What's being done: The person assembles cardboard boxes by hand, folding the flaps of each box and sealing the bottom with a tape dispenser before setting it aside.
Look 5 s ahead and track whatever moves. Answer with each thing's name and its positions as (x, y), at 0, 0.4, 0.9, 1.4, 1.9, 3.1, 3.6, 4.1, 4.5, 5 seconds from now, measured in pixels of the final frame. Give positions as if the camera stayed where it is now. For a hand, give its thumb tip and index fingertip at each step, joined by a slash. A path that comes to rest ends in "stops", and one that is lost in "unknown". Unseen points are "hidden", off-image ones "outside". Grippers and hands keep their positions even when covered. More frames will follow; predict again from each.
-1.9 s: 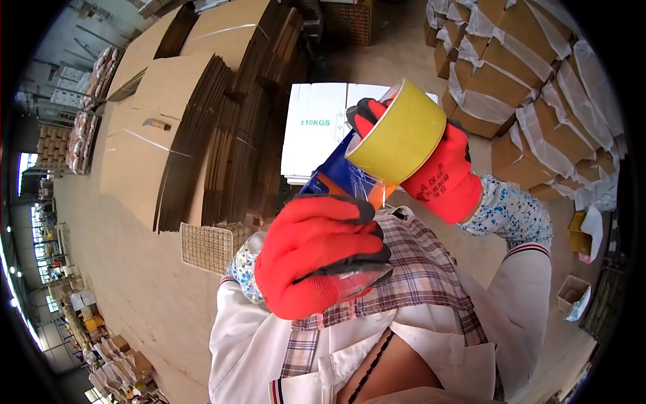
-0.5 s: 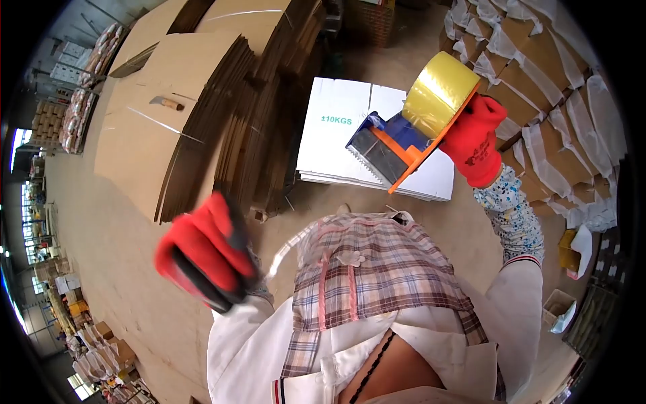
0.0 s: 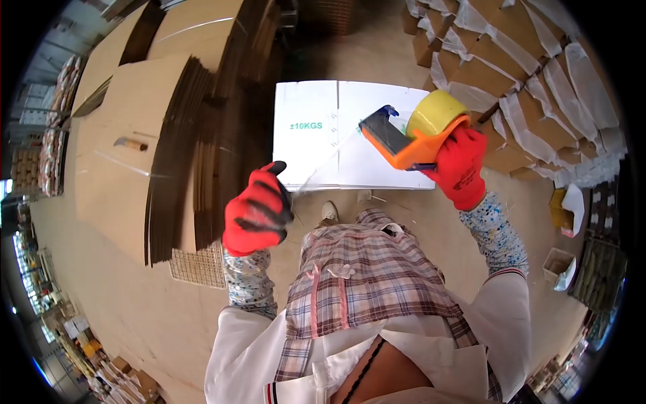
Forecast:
orange and blue tape dispenser: (414, 133) (452, 112) (448, 154) (444, 76) (446, 82) (417, 6) (359, 117) (364, 128) (361, 119) (360, 102)
white cardboard box with green print: (348, 134) (369, 124) (363, 134) (369, 99) (359, 89) (388, 111) (392, 118) (387, 87) (388, 84) (375, 89)
left hand: (281, 231)/(267, 225) (320, 150)/(307, 145) (285, 158)/(271, 165) (245, 62)/(222, 63) (251, 75)/(236, 64) (328, 92)/(305, 78) (311, 93)/(303, 90) (326, 65)/(334, 74) (340, 64)/(343, 61) (255, 80)/(251, 80)
right hand: (417, 156)/(421, 130) (446, 129)/(451, 132) (440, 156)/(443, 163) (451, 100)/(459, 104) (449, 109)/(460, 95) (416, 43)/(416, 28) (382, 119)/(370, 111) (375, 123)/(363, 117) (376, 114)/(363, 109) (378, 99)/(375, 103)

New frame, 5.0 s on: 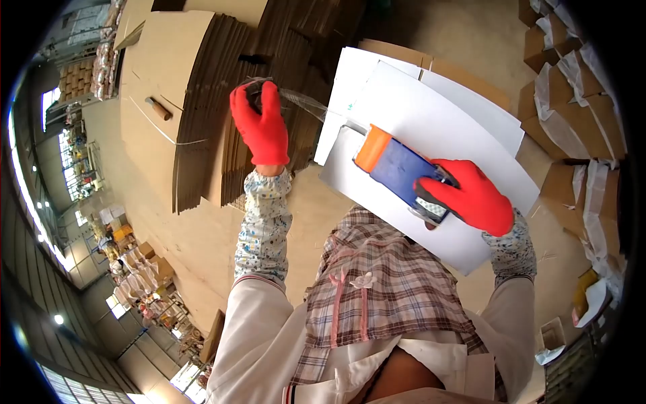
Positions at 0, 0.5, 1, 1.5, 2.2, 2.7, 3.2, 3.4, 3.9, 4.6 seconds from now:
orange and blue tape dispenser: (402, 172) (381, 161) (504, 252) (513, 245) (414, 292) (396, 165) (473, 217) (527, 269) (521, 251) (513, 231)
white cardboard box with green print: (429, 167) (425, 177) (435, 174) (436, 178) (383, 244) (364, 177) (443, 184) (453, 194) (441, 186) (542, 276)
white cardboard box with green print: (439, 86) (439, 86) (439, 86) (439, 86) (439, 86) (439, 86) (439, 86) (439, 86) (439, 86) (425, 145)
left hand: (270, 84)/(266, 82) (345, 126)/(338, 116) (350, 109)/(352, 101) (346, 113)/(340, 91) (346, 295)/(367, 280) (339, 102)/(336, 102) (360, 123)/(365, 106) (366, 118)/(364, 111) (374, 139)/(389, 145) (301, 148)/(292, 144)
right hand: (424, 187)/(426, 176) (387, 170)/(396, 169) (515, 268)/(512, 264) (518, 248)/(513, 250) (422, 318)/(428, 297) (423, 187)/(418, 173) (497, 239)/(497, 236) (526, 267)/(526, 268) (493, 237)/(489, 230) (508, 229)/(504, 233)

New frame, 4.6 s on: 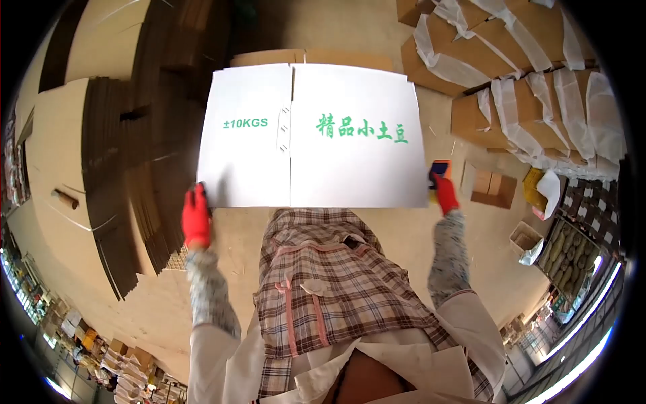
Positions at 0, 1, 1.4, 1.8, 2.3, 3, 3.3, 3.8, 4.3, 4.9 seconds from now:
orange and blue tape dispenser: (438, 175) (419, 70) (474, 119) (287, 154) (368, 130) (280, 203) (263, 191) (428, 203) (435, 178) (413, 211)
white cardboard box with green print: (313, 136) (293, 244) (314, 247) (321, 252) (284, 244) (221, 229) (218, 279) (345, 215) (357, 202) (448, 343)
left hand: (203, 187)/(194, 187) (168, 210)/(149, 192) (267, 214)/(273, 180) (239, 241)/(223, 207) (231, 145)/(220, 131) (150, 193)/(148, 185) (220, 157)/(208, 157) (219, 158)/(221, 144) (216, 153)/(218, 138) (281, 159)/(279, 154)
right hand: (432, 175)/(431, 180) (413, 130)/(434, 109) (430, 162)/(437, 120) (314, 183)/(320, 160) (354, 171)/(359, 146) (320, 221)/(306, 197) (287, 188)/(275, 177) (440, 209)/(437, 207) (429, 181)/(431, 174) (415, 199)/(413, 199)

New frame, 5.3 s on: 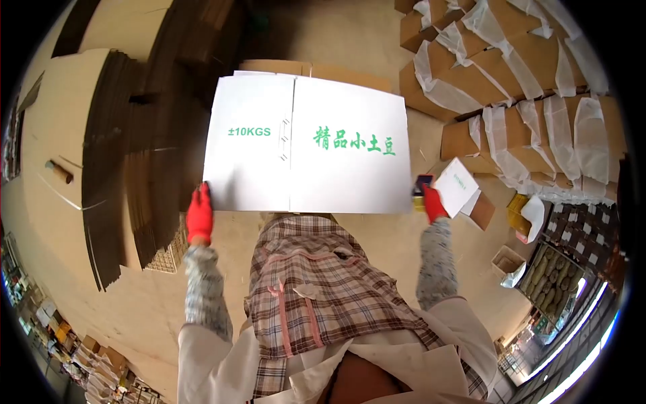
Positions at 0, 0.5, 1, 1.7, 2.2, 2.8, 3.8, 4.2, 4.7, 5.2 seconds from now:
orange and blue tape dispenser: (422, 190) (392, 181) (424, 152) (455, 134) (418, 204) (371, 118) (303, 199) (306, 178) (432, 213) (429, 201)
white cardboard box with green print: (306, 144) (304, 158) (291, 165) (345, 162) (345, 162) (325, 170) (348, 152) (341, 165) (345, 171) (350, 177)
left hand: (207, 189)/(198, 186) (170, 96)/(159, 85) (148, 172)/(139, 148) (263, 170)/(256, 141) (307, 205)/(314, 176) (280, 155)/(253, 122) (259, 195)/(264, 181) (238, 154)/(228, 146) (254, 150)/(253, 136) (254, 146)/(253, 135)
right hand: (420, 184)/(421, 186) (406, 223)/(405, 186) (410, 199)/(428, 180) (431, 173)/(442, 148) (413, 232)/(423, 198) (381, 170)/(389, 145) (334, 215)/(325, 197) (328, 181)/(323, 175) (446, 218)/(441, 214) (428, 196)/(428, 201)

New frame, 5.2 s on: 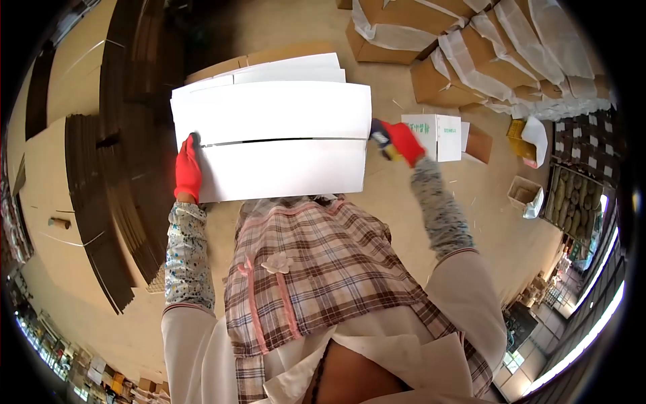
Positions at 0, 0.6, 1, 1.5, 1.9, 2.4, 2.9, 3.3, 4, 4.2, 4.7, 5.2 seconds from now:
orange and blue tape dispenser: (384, 138) (374, 198) (361, 151) (323, 76) (301, 90) (238, 36) (265, 10) (342, 36) outside (303, 85) (201, 149) (200, 141)
white cardboard box with green print: (283, 139) (379, 99) (380, 117) stops
white cardboard box with green print: (278, 71) (278, 71) (253, 126) (226, 143) (212, 128) (247, 137) (248, 136) (250, 126) (235, 118) (218, 131) (194, 100) (191, 112)
left hand: (189, 144)/(189, 136) (267, 149)/(277, 138) (186, 180)/(182, 185) (112, 177)/(118, 155) (126, 159)/(119, 143) (141, 183)/(135, 169) (174, 161)/(166, 132) (232, 167)/(224, 142) (175, 120)/(159, 112) (150, 138)/(157, 127) (140, 153)/(136, 127) (146, 153)/(142, 152)
right hand: (380, 133)/(384, 138) (375, 184)/(370, 186) (353, 144)/(359, 144) (327, 96)/(332, 88) (313, 124)/(317, 105) (254, 71)/(269, 47) (256, 56)/(269, 23) (325, 92)/(316, 43) (275, 18)/(289, 7) (303, 107)/(308, 81) (229, 142)/(215, 139) (219, 132)/(210, 127)

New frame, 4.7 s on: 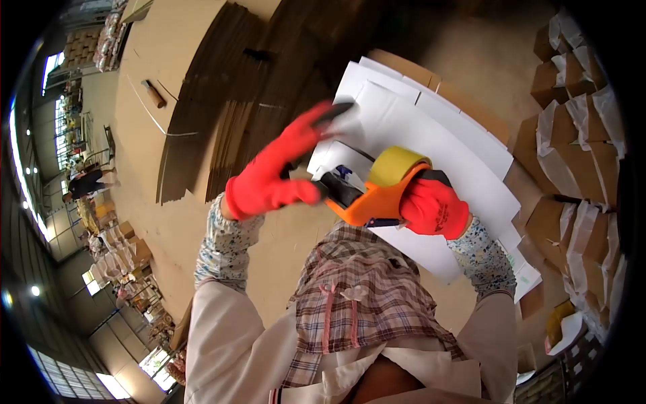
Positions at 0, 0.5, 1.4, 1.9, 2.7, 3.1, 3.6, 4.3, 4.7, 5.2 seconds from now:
orange and blue tape dispenser: (371, 189) (378, 182) (490, 256) (441, 285) (523, 258) (474, 248) (491, 127) (413, 143) (438, 178) (351, 194)
white cardboard box with green print: (424, 177) (412, 181) (463, 278) (458, 236) (536, 355) stops
white cardboard box with green print: (444, 106) (444, 106) (444, 106) (444, 106) (390, 167) (397, 161) (404, 184) (406, 175) (410, 179) (418, 171)
left hand: (322, 174)/(332, 125) (301, 114)/(297, 107) (337, 128)/(343, 115) (377, 165)/(387, 166) (245, 130)/(240, 109) (276, 94)/(264, 72) (323, 173)/(329, 146) (317, 173)/(309, 137) (333, 121)/(336, 106) (295, 195)/(317, 178)
right hand: (401, 208)/(393, 195) (403, 196)/(398, 179) (491, 259)/(493, 255) (459, 270)/(452, 266) (518, 264)/(520, 258) (455, 279)/(474, 249) (465, 173)/(496, 155) (417, 209)/(434, 190) (414, 219)/(429, 208) (368, 218)/(365, 200)

